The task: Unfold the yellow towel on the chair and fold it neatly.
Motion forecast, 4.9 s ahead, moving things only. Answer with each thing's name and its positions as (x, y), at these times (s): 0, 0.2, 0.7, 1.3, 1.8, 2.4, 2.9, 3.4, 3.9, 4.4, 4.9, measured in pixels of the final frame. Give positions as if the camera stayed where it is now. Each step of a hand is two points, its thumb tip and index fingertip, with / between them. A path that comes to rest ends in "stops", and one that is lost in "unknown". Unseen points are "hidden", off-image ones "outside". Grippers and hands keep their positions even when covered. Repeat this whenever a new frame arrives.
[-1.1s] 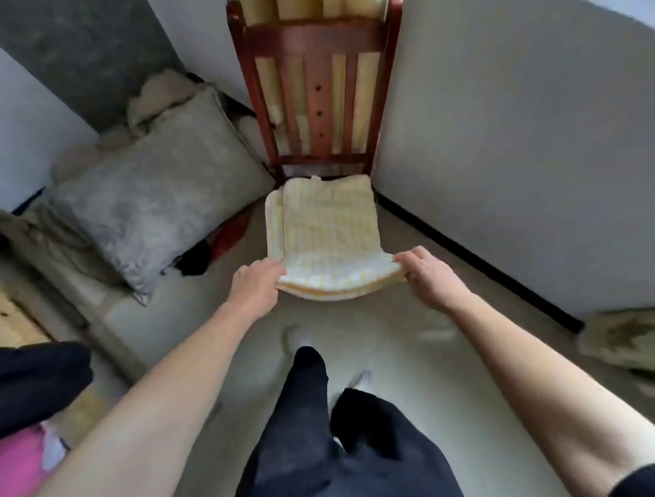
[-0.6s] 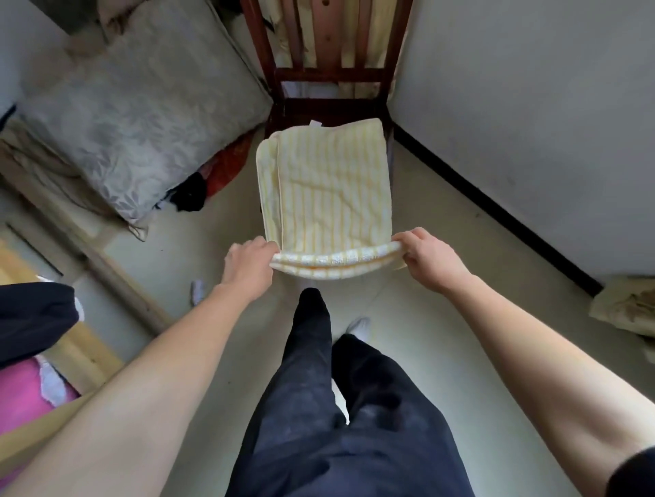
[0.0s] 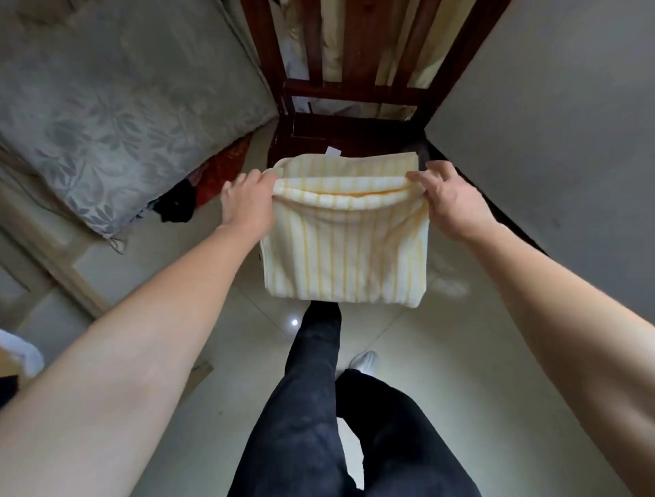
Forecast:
yellow and white striped towel: (346, 236) (341, 221) (338, 219) (350, 204) (371, 201) (336, 216) (345, 218) (344, 226) (351, 212) (354, 166) hidden
left hand: (262, 193)/(269, 180) (269, 173)/(275, 159) (336, 218)/(332, 186) (366, 233)/(363, 178) (363, 201)/(353, 169) (269, 127)/(257, 126) (347, 192)/(332, 156) (335, 216)/(293, 172) (341, 201)/(313, 152) (325, 162)/(262, 59) unknown
right hand: (430, 198)/(412, 172) (415, 171)/(401, 146) (400, 195)/(421, 208) (404, 202)/(421, 209) (423, 185)/(441, 194) (323, 280)/(317, 234) (352, 271)/(349, 248) (357, 264)/(438, 273) (360, 227)/(433, 216) (385, 199)/(445, 93) unknown

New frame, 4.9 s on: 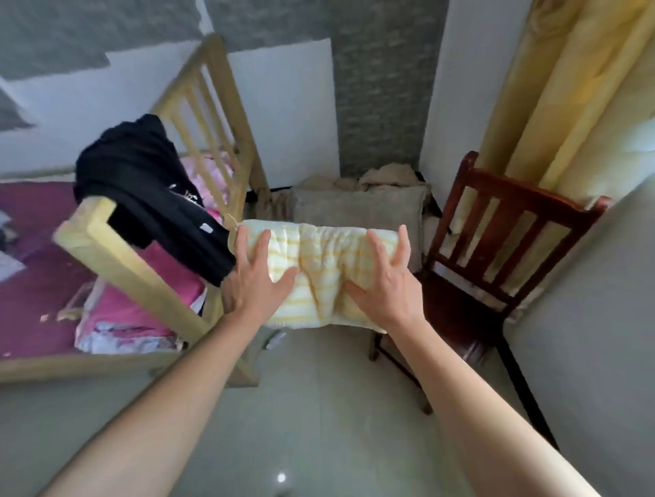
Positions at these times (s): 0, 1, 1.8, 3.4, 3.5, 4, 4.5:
yellow and white striped towel: (319, 275) outside hidden outside outside outside outside
left hand: (295, 269)/(266, 232) outside unknown
right hand: (345, 281)/(372, 232) outside unknown

